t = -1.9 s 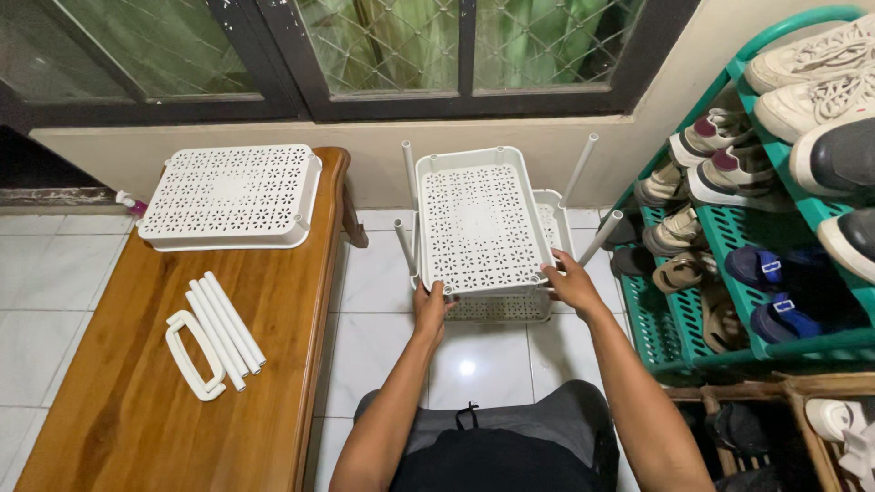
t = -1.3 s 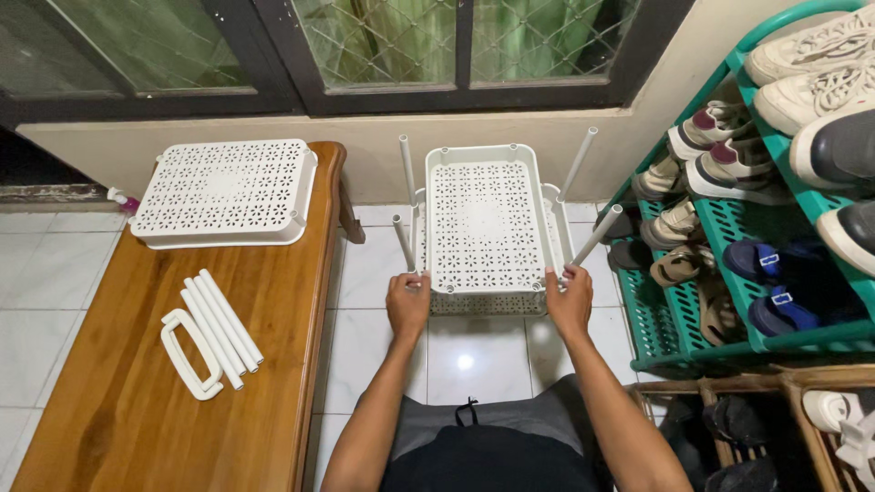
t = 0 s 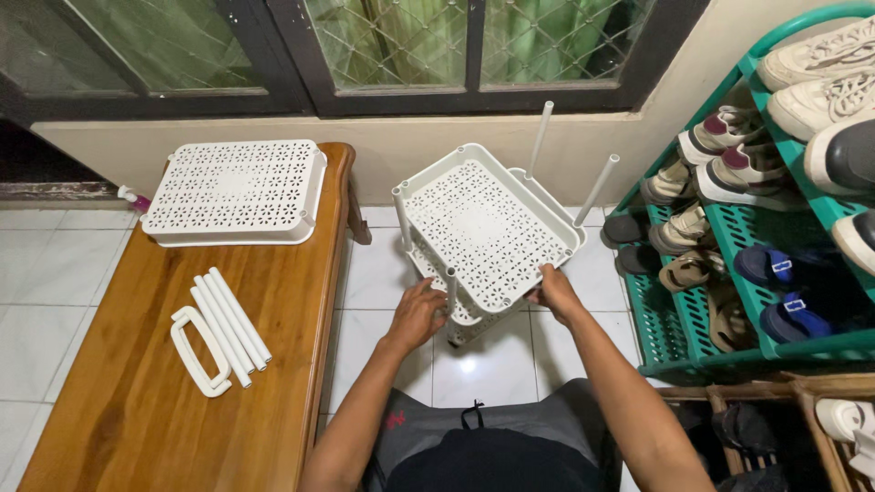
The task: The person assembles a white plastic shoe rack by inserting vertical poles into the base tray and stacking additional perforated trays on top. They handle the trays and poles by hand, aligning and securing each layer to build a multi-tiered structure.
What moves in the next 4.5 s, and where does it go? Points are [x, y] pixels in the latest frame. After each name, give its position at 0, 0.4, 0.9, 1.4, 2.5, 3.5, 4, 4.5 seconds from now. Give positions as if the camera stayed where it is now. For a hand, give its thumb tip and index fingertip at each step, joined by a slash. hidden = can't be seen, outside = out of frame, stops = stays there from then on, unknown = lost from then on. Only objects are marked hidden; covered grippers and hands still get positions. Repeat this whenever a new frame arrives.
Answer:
white perforated plastic tray: [484, 230] [486, 235] [485, 234] [483, 235] [472, 231] [475, 228] [498, 151] [504, 150]
white wheeled rack frame with upright poles: [481, 260] [487, 264] [494, 262] [488, 265] [483, 265] [485, 281] stops
left hand: [443, 319]/[446, 305] [492, 326]/[490, 316] [480, 312]/[472, 301] [432, 282]/[427, 269] [448, 300]/[440, 293] [396, 249]/[390, 241] [389, 194]/[382, 182] [396, 171]/[409, 174]
right hand: [543, 265]/[528, 273] [566, 240]/[556, 245] [571, 237]/[580, 237] [525, 305]/[550, 292] [537, 295]/[539, 278] [557, 254]/[559, 238] [630, 188]/[627, 159] [656, 181]/[645, 164]

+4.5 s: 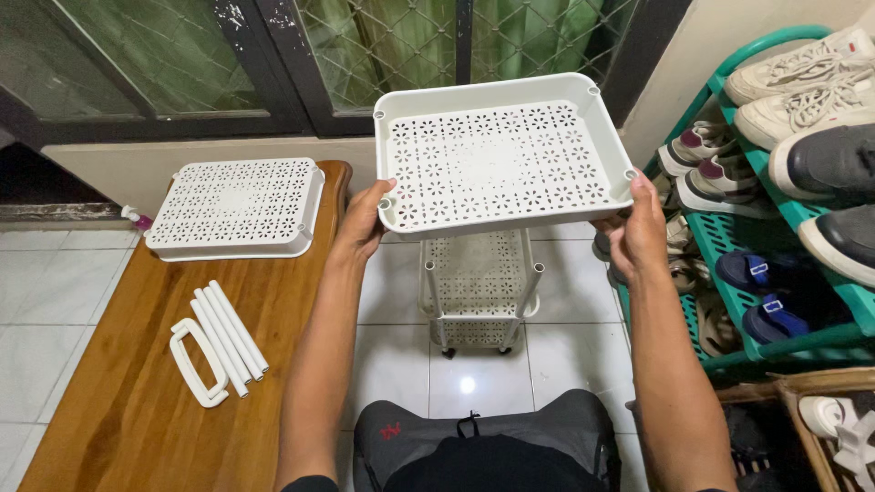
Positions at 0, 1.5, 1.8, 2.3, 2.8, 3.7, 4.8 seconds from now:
white perforated plastic tray: [492, 159] [492, 158] [473, 158] [478, 167] stops
left hand: [391, 181]/[404, 184] [408, 194]/[418, 149] [403, 203]/[406, 159] [407, 212]/[409, 168] [409, 215]/[411, 173] [394, 237]/[426, 230] [399, 469]/[361, 456]
right hand: [637, 182]/[627, 169] [584, 178]/[575, 158] [572, 191]/[570, 171] [560, 228]/[559, 194] [560, 233]/[562, 197] [564, 233]/[565, 198] [564, 225]/[568, 202]

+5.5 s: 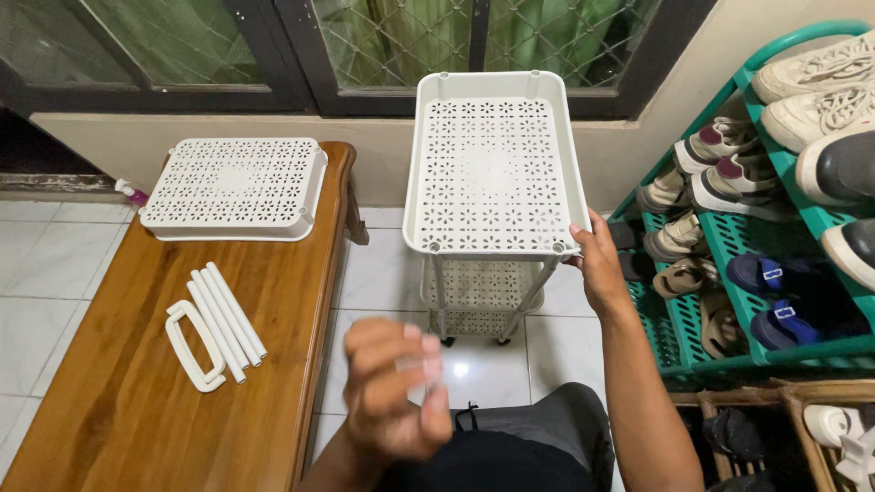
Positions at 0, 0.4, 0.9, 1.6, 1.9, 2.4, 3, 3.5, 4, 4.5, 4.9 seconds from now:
left hand: [438, 394]/[419, 370] [417, 251]/[409, 242] [432, 246]/[443, 236] [437, 286]/[407, 270] [520, 277]/[526, 253] [526, 261]/[550, 239] [522, 261]/[535, 237] [519, 258]/[525, 246] [522, 261]/[548, 230] [525, 263]/[558, 240] [516, 268]/[540, 216]
right hand: [576, 227]/[577, 206] [577, 227]/[574, 207] [575, 229]/[574, 208] [602, 242]/[582, 225] [562, 277]/[553, 258] [552, 274]/[543, 260] [547, 279]/[540, 262] [541, 281]/[536, 264] stops

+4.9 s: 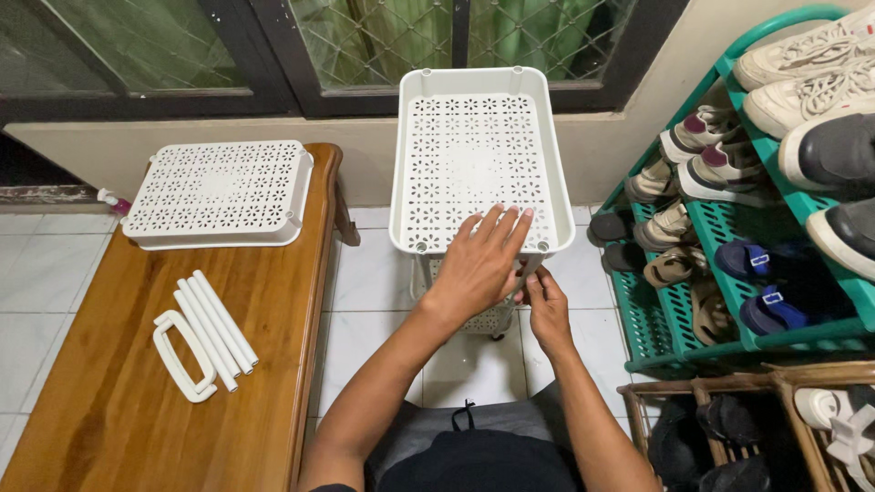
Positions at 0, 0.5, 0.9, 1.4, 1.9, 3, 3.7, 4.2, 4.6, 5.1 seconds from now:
white perforated plastic tray: [476, 164] [477, 165] [479, 162] [477, 164] [476, 163] [472, 165] [477, 168] [470, 181] stops
white wheeled rack frame with upright poles: [476, 287] [475, 286] [475, 280] [473, 291] [464, 281] [472, 281] [477, 284] [450, 272] [457, 262] [455, 272]
left hand: [503, 264]/[525, 211] [507, 266]/[525, 219] [491, 234]/[450, 172] [569, 258]/[543, 177] [570, 264]/[543, 239] [424, 252]/[404, 223] [448, 268]/[453, 276] [537, 283]/[534, 278] [568, 267]/[562, 263] [425, 279]/[426, 275]
right hand: [529, 276]/[521, 263] [529, 276]/[522, 261] [531, 275]/[523, 262] [527, 278]/[519, 269] [534, 278]/[522, 280] [533, 271]/[537, 257] [537, 268]/[533, 260] [582, 218]/[578, 206] [588, 192]/[580, 181] [560, 259]/[570, 241]

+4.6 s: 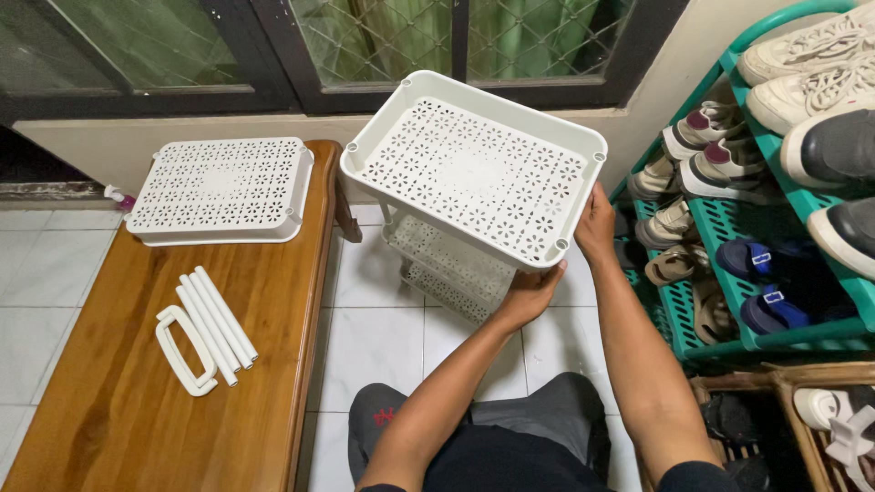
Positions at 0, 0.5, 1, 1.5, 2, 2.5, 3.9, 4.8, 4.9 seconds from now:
white perforated plastic tray: [473, 172] [468, 173] [474, 168] [474, 163] [478, 149] [479, 151] [481, 162] [489, 161] [488, 161]
white wheeled rack frame with upright poles: [454, 260] [453, 270] [457, 263] [461, 256] [465, 244] [467, 245] [465, 277] [457, 272] [457, 273]
left hand: [566, 265]/[561, 260] [422, 278]/[423, 273] [327, 158]/[348, 148] [337, 167]/[367, 156] [363, 193]/[377, 183] [362, 194]/[377, 183] [392, 261]/[392, 256] [382, 174]/[399, 174] [380, 175]/[398, 174]
right hand: [586, 188]/[578, 176] [559, 256]/[568, 238] [535, 272]/[539, 260] [554, 255]/[555, 248] [577, 214]/[570, 203] [563, 236]/[596, 220] [572, 205]/[588, 194] [498, 249]/[529, 225] [498, 250]/[529, 225]

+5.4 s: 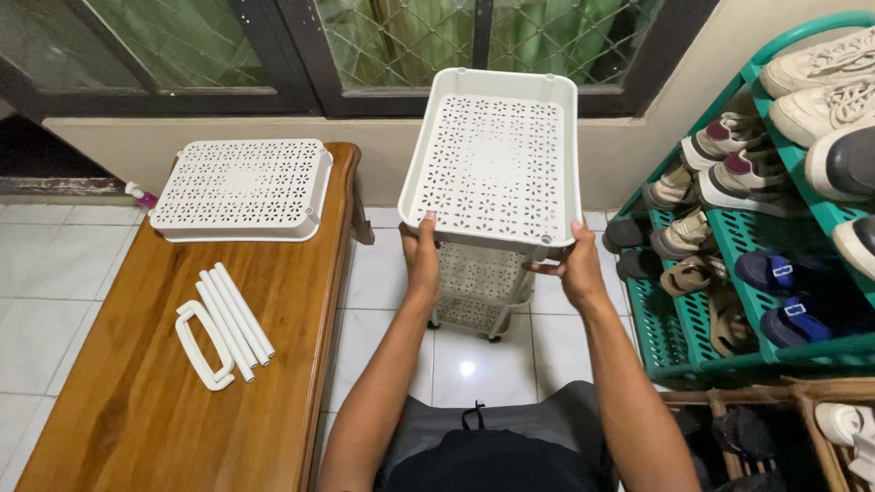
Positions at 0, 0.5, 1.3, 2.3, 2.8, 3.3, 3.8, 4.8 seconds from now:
white wheeled rack frame with upright poles: [480, 273] [488, 277] [498, 279] [490, 280] [491, 281] [488, 279] [489, 281] [472, 283]
left hand: [431, 217]/[421, 206] [442, 226]/[431, 213] [502, 274]/[502, 257] [526, 253]/[553, 228] [524, 253]/[541, 226] [519, 256]/[548, 234] [521, 256]/[551, 234] [433, 255]/[446, 251]
right hand: [577, 220]/[551, 208] [586, 212]/[555, 210] [550, 268]/[553, 252] [547, 269]/[546, 255] [546, 269]/[545, 257] [547, 270]/[548, 257] [547, 272]/[551, 258] [469, 255]/[471, 235]

